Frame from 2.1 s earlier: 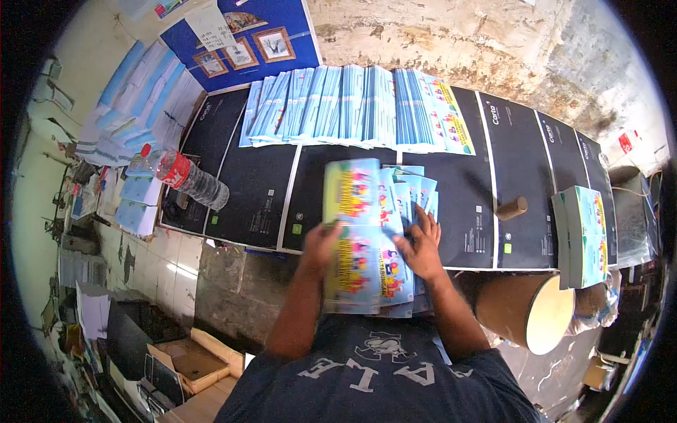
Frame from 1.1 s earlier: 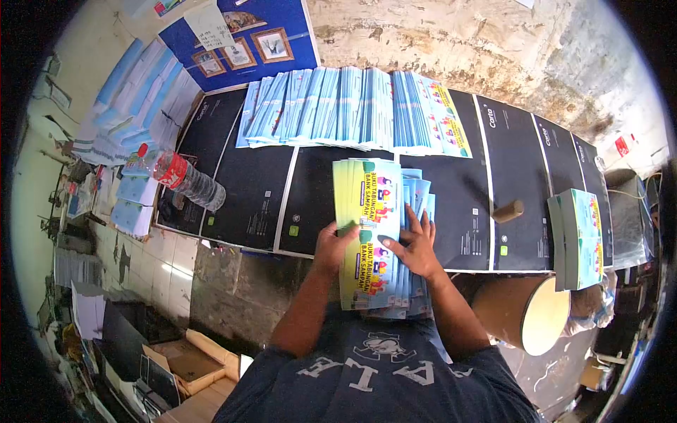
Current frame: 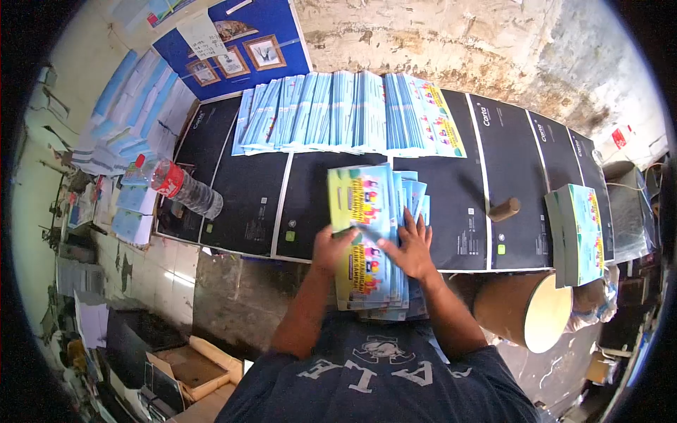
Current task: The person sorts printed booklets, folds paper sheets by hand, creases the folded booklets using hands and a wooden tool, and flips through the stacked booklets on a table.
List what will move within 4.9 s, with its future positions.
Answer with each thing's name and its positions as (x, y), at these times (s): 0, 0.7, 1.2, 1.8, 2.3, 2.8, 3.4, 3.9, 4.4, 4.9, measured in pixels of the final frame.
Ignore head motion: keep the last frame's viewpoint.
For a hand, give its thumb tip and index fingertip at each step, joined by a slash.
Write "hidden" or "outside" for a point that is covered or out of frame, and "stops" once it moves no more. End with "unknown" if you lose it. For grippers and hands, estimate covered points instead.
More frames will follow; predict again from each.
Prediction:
stack of folded blue booklets: (389, 243) (383, 237) (378, 238) (382, 238) (381, 240) (382, 237) (382, 239) (380, 242) (375, 237) (359, 229)
small bunch of folded booklets: (358, 231) (310, 233) (334, 223) (331, 216) (338, 218) (324, 229) (287, 226) (360, 234) hidden hidden
left hand: (354, 231)/(352, 227) (295, 225)/(307, 221) (331, 222)/(329, 205) (336, 223)/(327, 205) (355, 228)/(341, 209) (313, 221)/(319, 222) (281, 222)/(289, 215) (358, 237)/(351, 222) (354, 241)/(331, 214) (327, 234)/(322, 214)
right hand: (377, 245)/(395, 229) (381, 247)/(397, 228) (376, 246)/(391, 223) (379, 243)/(393, 226) (377, 243)/(397, 231) (379, 243)/(393, 226) (381, 246)/(397, 227) (377, 244)/(395, 231) (378, 245)/(410, 207) (395, 189)/(406, 184)

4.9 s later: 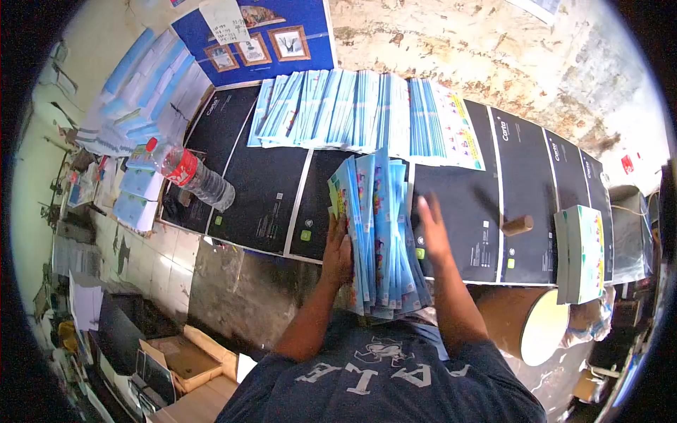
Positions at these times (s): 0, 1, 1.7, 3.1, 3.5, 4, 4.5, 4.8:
stack of folded blue booklets: (379, 235) (368, 230) (354, 238) (420, 224) (416, 236) (410, 242) (408, 242) (414, 241)
left hand: (346, 238)/(341, 216) (368, 242)/(359, 221) (332, 268)/(321, 268) (396, 237)/(403, 199) (389, 256)/(400, 210) (389, 253)/(394, 220) (393, 249)/(385, 237) (395, 249)/(385, 236)
right hand: (421, 198)/(429, 193) (358, 206)/(354, 187) (355, 275)/(381, 237) (441, 251)/(446, 211) (439, 268)/(444, 215) (436, 263)/(442, 227) (444, 258)/(449, 230) (458, 259)/(463, 242)

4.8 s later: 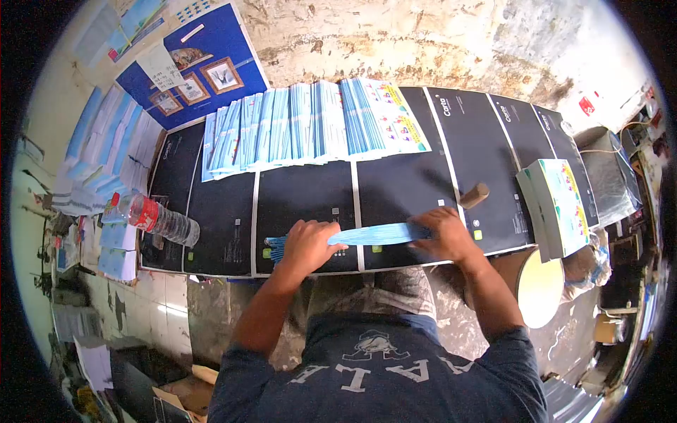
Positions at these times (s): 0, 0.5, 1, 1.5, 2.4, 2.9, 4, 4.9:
stack of folded blue booklets: (362, 236) (350, 231) (341, 233) (355, 231) (353, 233) (355, 234) (344, 215) (332, 219)
left hand: (344, 248)/(332, 238) (346, 245)/(340, 209) (339, 251)/(334, 211) (300, 244)/(296, 223) (310, 255)/(298, 225) (314, 252)/(300, 229) (340, 225)/(345, 221) (331, 234)/(322, 230)
right hand: (412, 244)/(414, 226) (400, 257)/(425, 205) (389, 239)/(397, 227) (405, 234)/(416, 231) (401, 246)/(409, 222) (435, 223)/(440, 195) (354, 225)/(354, 215) (303, 200)/(303, 171)

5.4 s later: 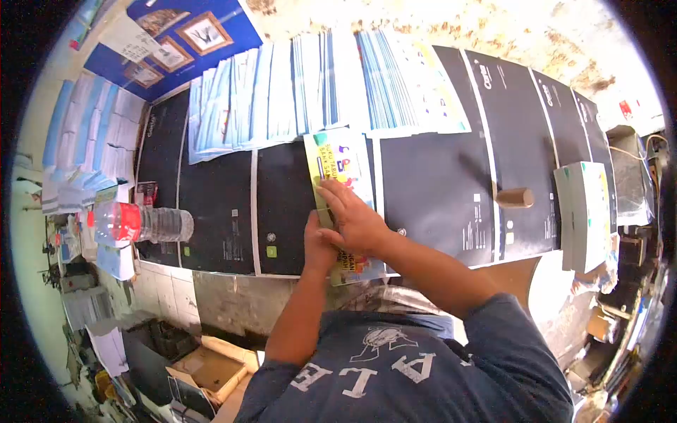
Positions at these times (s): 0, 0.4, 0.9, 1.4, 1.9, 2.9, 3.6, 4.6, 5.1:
stack of folded blue booklets: (345, 207) (346, 209) (352, 224) (412, 241) (473, 85) (419, 84) (313, 78) (323, 74) hidden
long row of overlapping blue booklets: (323, 89) (323, 89) (323, 89) (323, 89) (323, 89) (308, 93) (269, 103) (271, 101) (268, 96)
left hand: (340, 217)/(335, 206) (339, 216)/(336, 214) (356, 263)/(341, 236) (407, 257)/(409, 223) (471, 68)/(458, 70) (348, 37)/(314, 35) (232, 99)/(218, 103) (200, 125)/(193, 119) (262, 137)/(274, 147)
right hand: (320, 231)/(324, 193) (331, 279)/(339, 233) (375, 269)/(381, 235) (451, 258)/(449, 237) (468, 238)/(475, 220) (430, 81)/(450, 73) (315, 69)/(335, 74) (338, 130)/(350, 69) (335, 143)/(361, 84)

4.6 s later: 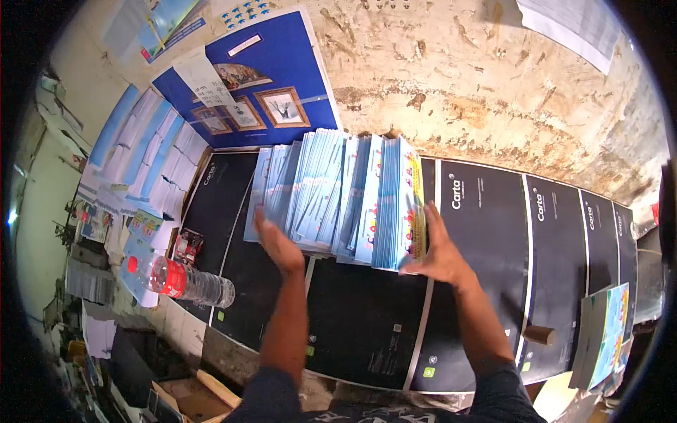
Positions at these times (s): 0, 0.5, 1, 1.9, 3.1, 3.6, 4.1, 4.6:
long row of overlapping blue booklets: (336, 199) (330, 198) (353, 198) stops
batch of printed sheets with white backs: hidden hidden (621, 340) (620, 333) (425, 358) (420, 383) (416, 383) (412, 380)
left hand: (268, 221)/(260, 206) (328, 253)/(334, 255) (294, 290)/(281, 278) (282, 309)/(270, 301) (354, 361)/(349, 339) (350, 377)/(353, 372) (356, 376)/(356, 370) (331, 376)/(325, 361)
right hand: (403, 266)/(427, 206) (395, 274)/(434, 226) (604, 343)/(620, 335) (600, 353)/(607, 351) (475, 376)/(508, 344) (471, 396)/(470, 388) stops

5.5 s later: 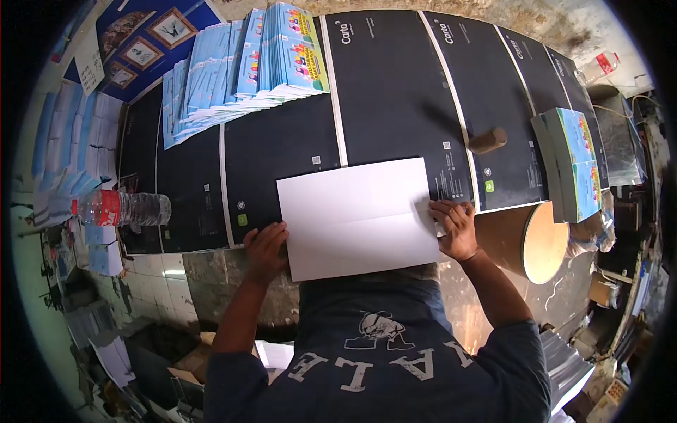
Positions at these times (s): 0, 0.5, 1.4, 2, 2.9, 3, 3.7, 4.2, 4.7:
batch of printed sheets with white backs: (359, 218) (355, 197) (367, 177) (370, 182) (349, 175) (342, 181) (337, 179) (332, 183) (346, 185)
left hand: (297, 248)/(286, 233) (286, 228)/(275, 222) (328, 193)/(367, 193) (335, 195)/(372, 196) (311, 200)/(328, 179) (324, 189)/(327, 169) (327, 185)/(321, 162) (324, 192)/(312, 162) (338, 192)/(327, 159)
right hand: (431, 230)/(433, 211) (421, 210)/(439, 197) (410, 186)/(439, 201) (412, 188)/(437, 195) (330, 186)/(334, 146) (328, 189)/(329, 155) (327, 184)/(326, 156) (322, 191)/(320, 156) (330, 195)/(330, 161)

